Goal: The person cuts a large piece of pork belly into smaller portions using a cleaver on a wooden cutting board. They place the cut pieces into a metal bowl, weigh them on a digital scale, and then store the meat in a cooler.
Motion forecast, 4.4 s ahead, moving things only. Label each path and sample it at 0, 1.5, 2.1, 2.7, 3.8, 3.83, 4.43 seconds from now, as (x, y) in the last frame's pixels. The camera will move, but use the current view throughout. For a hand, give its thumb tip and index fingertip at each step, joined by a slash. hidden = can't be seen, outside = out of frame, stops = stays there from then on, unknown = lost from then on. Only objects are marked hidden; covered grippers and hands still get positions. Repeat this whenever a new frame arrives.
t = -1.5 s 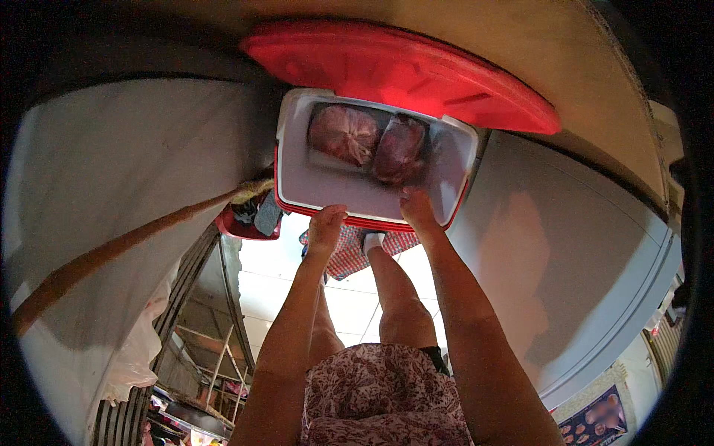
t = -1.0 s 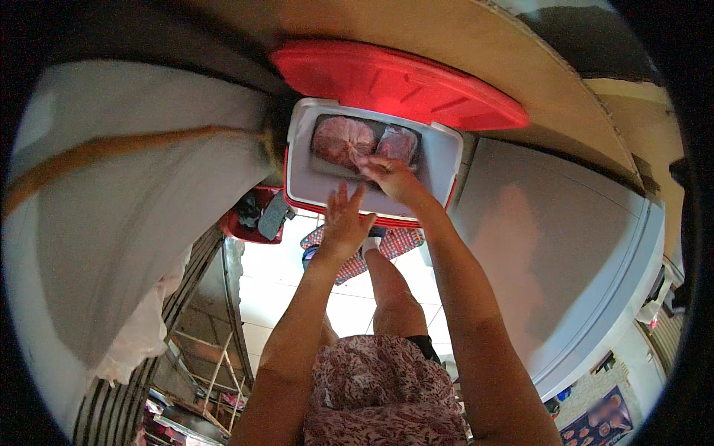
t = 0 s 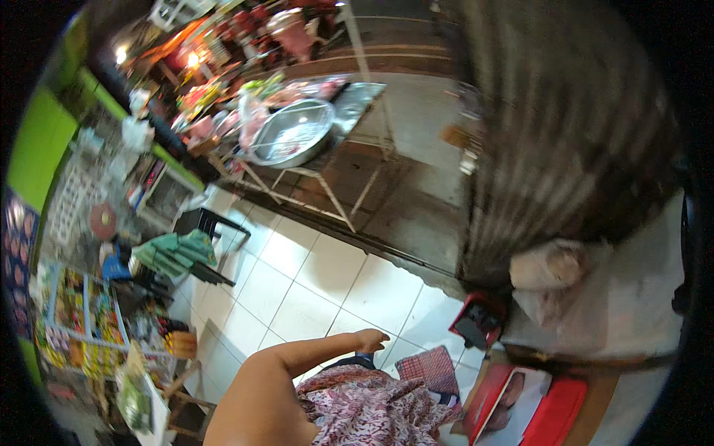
clear plastic bag of pink pork: (252, 120) (252, 120) (250, 127) (255, 129) (224, 117) (225, 119) (278, 216)
left hand: (382, 348)/(388, 339) (224, 251)/(219, 246) (253, 118)/(255, 115) (249, 158)/(254, 162) (219, 153)/(227, 160) (221, 154)/(229, 160) (308, 211)/(309, 234)
right hand: (481, 438)/(482, 437) (263, 136)/(278, 109) (254, 133)/(265, 115) (270, 114)/(268, 118) (204, 103)/(209, 103) (206, 103)/(211, 103) (294, 172)/(301, 170)

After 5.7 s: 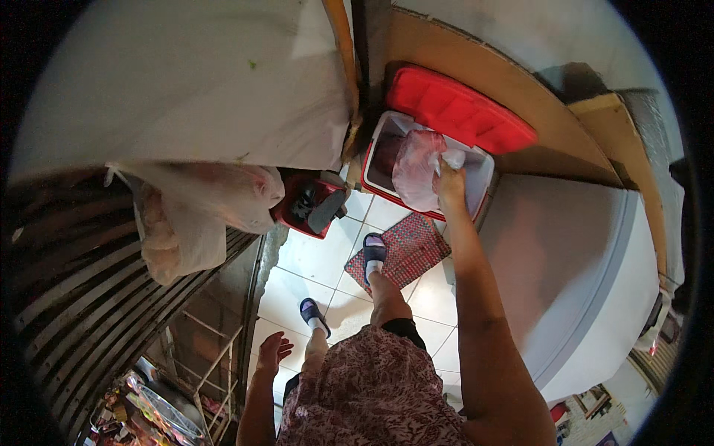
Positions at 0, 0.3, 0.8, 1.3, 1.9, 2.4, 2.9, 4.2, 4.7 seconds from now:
clear plastic bag of pink pork: (419, 167) (410, 158) (402, 162) (402, 162) hidden hidden hidden hidden hidden
red cooler lid: (460, 108) (460, 108) (460, 108) (451, 143) (436, 155) stops
left hand: (277, 336)/(281, 333) (280, 339)/(285, 335) (281, 324)/(284, 317) (278, 348)/(280, 341) (260, 378)/(261, 376) (250, 340)/(252, 339) (256, 377)/(255, 382) (228, 345)/(229, 343) (247, 272)/(248, 267)
right hand: (443, 155)/(440, 158) (429, 139)/(425, 142) (448, 123)/(453, 103) (446, 168)/(455, 141) (402, 338)/(408, 325) (418, 358)/(419, 350) (426, 335)/(430, 325) (422, 346)/(425, 341) (382, 400)/(384, 395)

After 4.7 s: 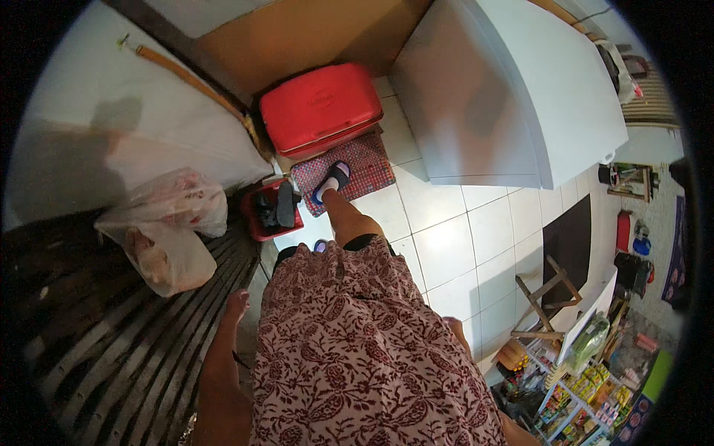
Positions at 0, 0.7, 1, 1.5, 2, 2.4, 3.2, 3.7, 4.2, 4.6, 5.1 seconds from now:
left hand: (247, 294)/(248, 290) (288, 322)/(293, 327) (338, 358)/(343, 370) (373, 388)/(381, 388) (421, 369)/(427, 363) (443, 334)/(446, 326) (392, 435)/(393, 431) (414, 425)/(415, 422) (402, 443)/(404, 440) outside outside
right hand: (440, 322)/(439, 317) (460, 158)/(456, 154) (438, 138)/(434, 136) (365, 187)/(370, 189) (244, 298)/(239, 295) (270, 421)/(267, 423) outside outside outside outside outside

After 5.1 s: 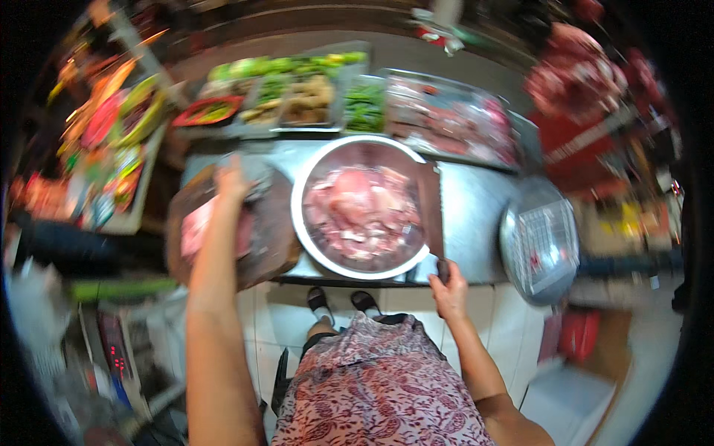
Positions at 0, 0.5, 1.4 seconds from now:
steel cleaver: (433, 217) (473, 251) (479, 216)
gray cleaning rag: (254, 178) (252, 186) (468, 225)
left hand: (256, 185)/(234, 155) (242, 184)/(242, 170) (470, 254)/(473, 224)
right hand: (432, 276)/(439, 264) (457, 292)/(469, 283) (512, 291)/(508, 286)

